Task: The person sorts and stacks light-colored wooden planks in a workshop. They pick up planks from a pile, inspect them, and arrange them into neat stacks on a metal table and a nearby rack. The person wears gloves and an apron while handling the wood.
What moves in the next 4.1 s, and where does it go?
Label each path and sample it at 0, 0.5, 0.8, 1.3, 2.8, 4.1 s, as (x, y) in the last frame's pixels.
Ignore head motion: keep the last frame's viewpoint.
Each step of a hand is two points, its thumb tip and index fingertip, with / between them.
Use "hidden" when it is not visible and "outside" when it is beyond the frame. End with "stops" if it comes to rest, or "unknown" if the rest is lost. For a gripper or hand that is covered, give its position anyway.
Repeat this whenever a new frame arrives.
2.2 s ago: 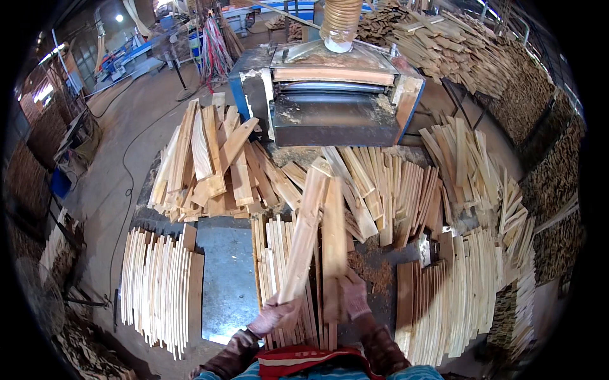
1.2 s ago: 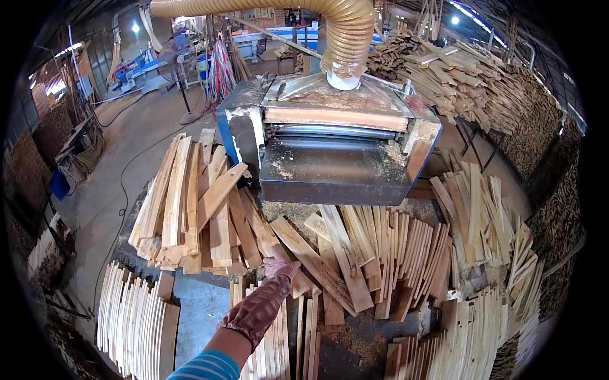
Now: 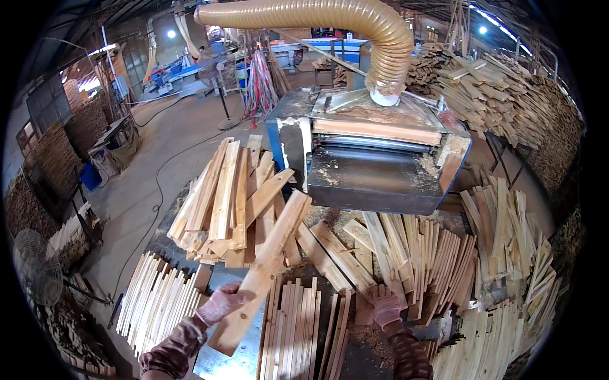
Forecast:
knotty pale wooden plank: (262, 271) (216, 178) (197, 203) stops
reddish-grained wooden plank: (346, 263) (342, 260) (340, 259) (340, 247) (361, 330) (331, 294)
smooth pale wooden plank: (322, 258) (322, 258) (322, 258) (316, 250) (203, 173) (251, 182)
light brown wooden plank: (364, 290) (364, 290) (364, 290) (364, 290) (364, 290) (364, 269)
left hand: (247, 297)/(251, 289) (205, 213)/(202, 197) (311, 276)/(313, 269) (322, 271)/(324, 266) (194, 128)/(194, 132) (322, 320)/(327, 312)
right hand: (373, 305)/(375, 286) (379, 297)/(381, 285) (376, 295)/(380, 281) (357, 286)/(371, 278) (356, 374)/(380, 363) (359, 320)/(374, 306)

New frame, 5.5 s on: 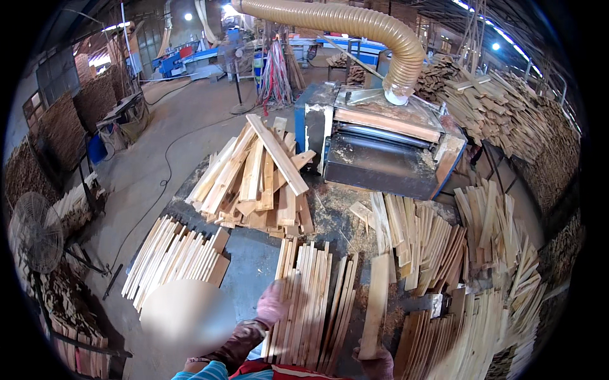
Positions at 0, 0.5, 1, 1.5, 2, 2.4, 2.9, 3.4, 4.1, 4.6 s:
light brown wooden plank: (376, 306) (339, 300) (322, 279) (267, 272) (276, 298) hidden hidden hidden hidden hidden
long whitish wooden plank: (383, 233) (383, 233) (387, 233) (355, 305) (353, 300) hidden hidden hidden hidden hidden
bundle of pale wooden planks: (306, 304) (306, 304) (306, 304) (306, 304) (308, 299) (309, 297) (304, 292) (294, 305) (274, 320) outside
left hand: (292, 303)/(284, 279) (304, 300)/(305, 291) (316, 290)/(313, 289) (256, 296)/(255, 290) (264, 297)/(263, 297) (268, 294)/(279, 296) (255, 295)/(270, 299) (245, 300)/(252, 293) (307, 337)/(314, 336) outside
right hand: (379, 351)/(368, 341) (392, 303)/(380, 303) (376, 277)/(390, 271) (340, 357)/(344, 348) (354, 314)/(353, 312) (338, 314)/(340, 312) (335, 318)/(342, 310) (320, 347)/(335, 326) outside/(327, 371) unknown

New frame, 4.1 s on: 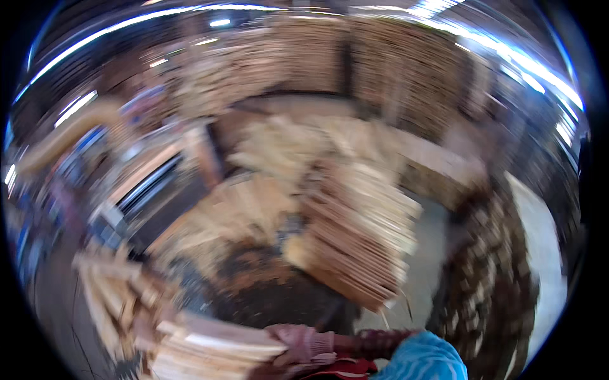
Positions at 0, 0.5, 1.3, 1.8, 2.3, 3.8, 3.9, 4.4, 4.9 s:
bundle of pale wooden planks: (214, 350) (330, 281) (545, 200) (551, 247) (550, 243) (547, 245) (547, 245) hidden hidden
left hand: (258, 337)/(263, 332) (381, 295)/(382, 295) (508, 178)/(512, 186) (547, 224)/(543, 233) (533, 228)/(531, 228) (407, 250)/(389, 248) (362, 269)/(341, 275) (356, 278)/(334, 291) (338, 275)/(330, 287)
right hand: (278, 361)/(270, 336) (411, 343)/(418, 308) (545, 236)/(551, 239) (558, 272)/(562, 284) unknown

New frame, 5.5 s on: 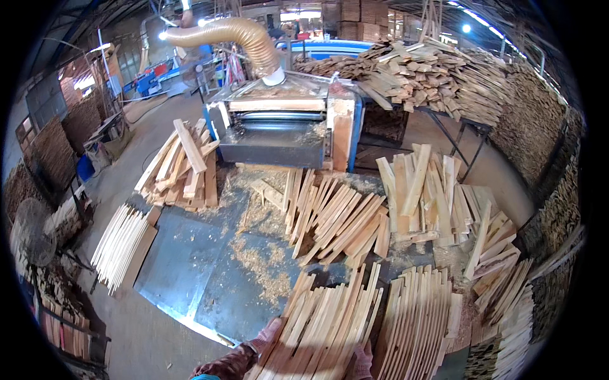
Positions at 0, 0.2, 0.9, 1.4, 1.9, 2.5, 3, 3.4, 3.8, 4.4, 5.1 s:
bundle of pinkish wooden planks: (322, 328) (318, 324) (319, 303) (332, 314) (450, 361) hidden hidden (510, 362) (510, 362) hidden hidden
left hand: (277, 319)/(279, 318) (272, 322)/(283, 327) (252, 285)/(268, 284) (337, 316)/(342, 317) (425, 357)/(420, 355) (519, 343)/(514, 348) (502, 369)/(494, 366) (493, 375)/(489, 369) outside outside outside
right hand: (357, 344)/(363, 338) (352, 348)/(355, 343) (338, 367)/(368, 342) outside/(368, 375) unknown

